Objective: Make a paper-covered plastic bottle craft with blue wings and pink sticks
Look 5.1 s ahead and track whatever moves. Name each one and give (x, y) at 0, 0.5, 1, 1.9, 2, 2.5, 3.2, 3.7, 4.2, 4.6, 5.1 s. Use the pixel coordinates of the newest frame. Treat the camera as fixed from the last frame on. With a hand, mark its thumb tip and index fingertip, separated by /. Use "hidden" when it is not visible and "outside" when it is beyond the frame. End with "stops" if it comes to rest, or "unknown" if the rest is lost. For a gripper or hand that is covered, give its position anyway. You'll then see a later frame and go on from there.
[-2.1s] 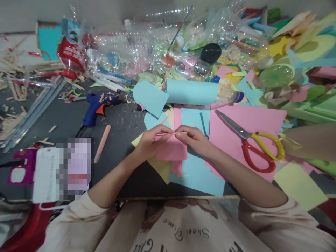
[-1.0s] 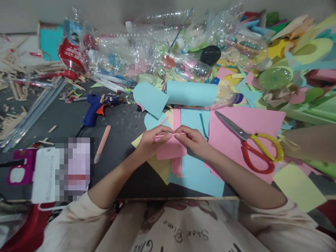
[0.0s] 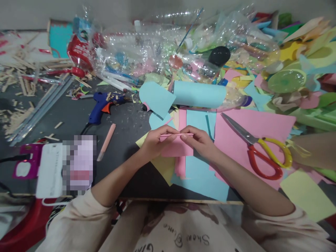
pink paper piece for a rolled stick: (176, 145) (176, 145) (177, 142) (177, 143) (177, 143) (178, 138) (177, 140) (174, 140) (173, 137) (173, 140) (177, 138)
left hand: (177, 135)/(178, 136) (177, 136)/(179, 138) (178, 134)/(179, 137) (179, 138)/(180, 137) (179, 139)/(180, 137) (177, 134)/(176, 133) (180, 135)/(175, 134) (180, 138)/(173, 131) (181, 137)/(173, 134) (179, 136)/(178, 132) (185, 158)/(183, 119)
right hand: (180, 133)/(181, 139) (183, 133)/(181, 140) (178, 135)/(180, 139) (177, 137)/(179, 143) (177, 137)/(179, 144) (179, 134)/(182, 140) (177, 136)/(179, 142) (177, 140)/(182, 148) (174, 141)/(183, 148) (175, 145)/(177, 149) (176, 143)/(180, 145)

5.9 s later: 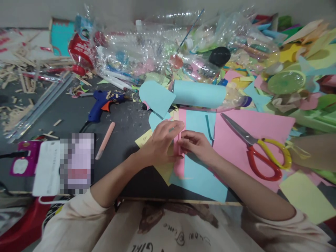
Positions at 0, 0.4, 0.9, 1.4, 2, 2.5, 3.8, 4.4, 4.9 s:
pink paper piece for a rolled stick: (177, 141) (178, 143) (180, 141) (182, 136) (186, 130) (191, 124) (191, 123) (186, 130) (182, 137)
blue hot glue gun: (102, 101) (102, 101) (102, 101) (102, 101) (103, 100) (142, 112) (154, 120) (150, 117) (143, 112)
right hand: (175, 142)/(179, 143) (177, 141)/(180, 141) (178, 141)/(179, 140) (181, 137)/(184, 136) (186, 130)/(189, 132) (192, 121)/(194, 124) (191, 123)/(192, 125) (185, 129)/(187, 132) (180, 135)/(183, 138)

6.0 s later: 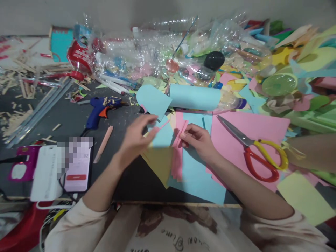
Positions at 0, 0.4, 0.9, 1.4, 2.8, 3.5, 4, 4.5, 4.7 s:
pink paper piece for a rolled stick: (181, 134) (180, 131) (176, 133) (174, 136) (177, 134) (175, 132) (172, 135) (174, 137) (176, 135)
left hand: (155, 126)/(156, 117) (182, 140)/(176, 121) (175, 136)/(174, 129) (174, 138)/(173, 139) (174, 137)/(171, 131) (171, 134)/(168, 135) (173, 137)/(173, 137) (174, 139)/(175, 139) (174, 137)/(173, 137)
right hand: (180, 134)/(184, 137) (179, 133)/(181, 136) (180, 134)/(183, 134) (177, 138)/(175, 136) (177, 135)/(177, 136) (179, 133)/(180, 130) (179, 133)/(179, 138) stops

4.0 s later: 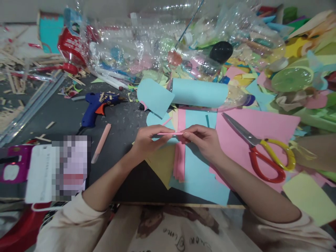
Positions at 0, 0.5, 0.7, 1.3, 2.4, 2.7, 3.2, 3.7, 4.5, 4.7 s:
pink paper piece for a rolled stick: (174, 134) (177, 136) (178, 134) (186, 131) (191, 127) (195, 122) (195, 121) (186, 129) (185, 129) (187, 126)
blue hot glue gun: (96, 103) (96, 103) (96, 103) (96, 103) (96, 103) (96, 102) (97, 89) (144, 110) (145, 113) (147, 114)
left hand: (175, 136)/(175, 136) (177, 138)/(177, 138) (176, 137)/(175, 136) (174, 140)/(175, 142) (144, 113)/(145, 119) (104, 111)/(88, 103) (113, 110)/(93, 95) (151, 122)/(139, 107) (148, 123)/(140, 112) (147, 124)/(142, 115)
right hand: (183, 133)/(181, 137) (180, 136)/(177, 138) (182, 134)/(179, 137) (185, 132)/(185, 130) (188, 129)/(191, 134) (191, 125)/(195, 129) (192, 124)/(194, 127) (181, 133)/(187, 137) (180, 133)/(186, 136) (185, 130)/(188, 135)

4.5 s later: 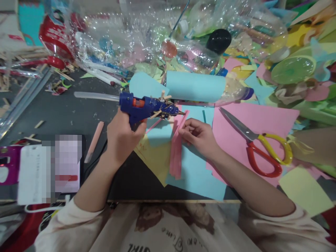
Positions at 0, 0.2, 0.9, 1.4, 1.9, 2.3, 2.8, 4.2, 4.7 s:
pink paper piece for a rolled stick: (181, 125) (183, 122) (194, 113) (203, 111) (194, 118) (181, 129) (175, 128) (175, 134) (176, 132)
blue hot glue gun: (138, 109) (140, 110) (146, 113) (86, 90) (84, 97) stops
left hand: (142, 120)/(134, 108) (141, 121)/(136, 112) (139, 122)/(135, 118) (107, 108)/(89, 93) (109, 102)/(90, 90) (176, 137)/(176, 132) (170, 133)/(170, 129) (170, 137)/(168, 134) (168, 135)/(158, 132)
right hand: (175, 130)/(182, 133) (180, 126)/(183, 131) (191, 117)/(192, 120) (199, 110)/(201, 119) (191, 120)/(192, 120) (178, 132)/(178, 130) (178, 130)/(176, 125) (173, 134)/(174, 136) (175, 133)/(175, 135)

